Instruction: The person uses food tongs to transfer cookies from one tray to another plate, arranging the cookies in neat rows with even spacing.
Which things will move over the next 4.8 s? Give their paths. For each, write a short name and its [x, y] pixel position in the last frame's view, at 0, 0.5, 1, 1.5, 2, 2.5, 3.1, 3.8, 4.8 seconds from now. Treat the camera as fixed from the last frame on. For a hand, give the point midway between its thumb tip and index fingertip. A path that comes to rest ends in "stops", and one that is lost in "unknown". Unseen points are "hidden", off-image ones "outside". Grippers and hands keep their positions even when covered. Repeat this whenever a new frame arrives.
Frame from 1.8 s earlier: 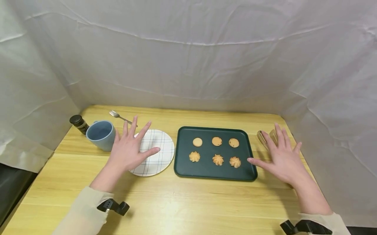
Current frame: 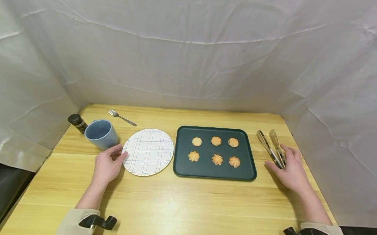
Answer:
metal food tongs: [274, 151] [275, 150] [273, 146] [270, 142] [259, 144] [251, 147] [250, 146] stops
right hand: [276, 153] [278, 155] [278, 153] [277, 149] [266, 147] [257, 149] [256, 149] [257, 149] [259, 147]

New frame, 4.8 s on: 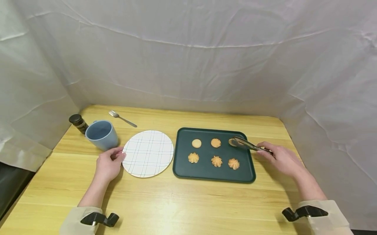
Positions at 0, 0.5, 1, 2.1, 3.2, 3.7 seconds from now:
metal food tongs: [251, 146] [248, 143] [242, 140] [216, 136] [184, 140] [179, 141]
round chocolate chip cookie: [234, 142] [231, 140] [225, 137] [199, 135] [169, 140] [165, 142]
right hand: [258, 150] [256, 147] [250, 143] [224, 139] [192, 143] [186, 143]

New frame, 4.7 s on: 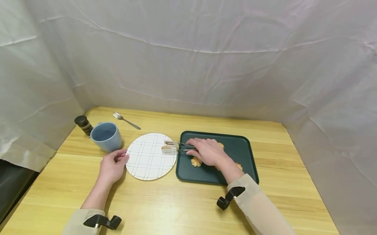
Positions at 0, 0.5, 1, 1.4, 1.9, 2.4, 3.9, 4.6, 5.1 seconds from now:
metal food tongs: [181, 148] [183, 146] [195, 146] [207, 145] [217, 145] [227, 146] [233, 147] [225, 142] [213, 139]
round chocolate chip cookie: [220, 146] [220, 146] [220, 146] [220, 146] [220, 146] [220, 146] [220, 145] [210, 140] [197, 139]
right hand: [187, 148] [190, 148] [201, 148] [213, 147] [222, 147] [233, 148] [239, 148] [230, 144] [218, 141]

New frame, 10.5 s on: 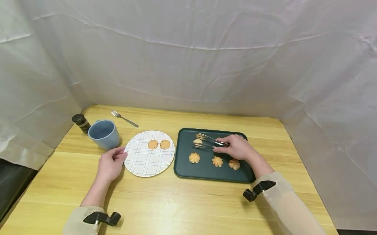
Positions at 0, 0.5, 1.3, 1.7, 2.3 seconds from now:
metal food tongs: [212, 144] [212, 143] [210, 140] [203, 139] hidden
plain pale round cookie: [198, 142] [198, 142] [196, 140] [189, 139] hidden
right hand: [215, 144] [216, 144] [214, 142] [208, 140] unknown

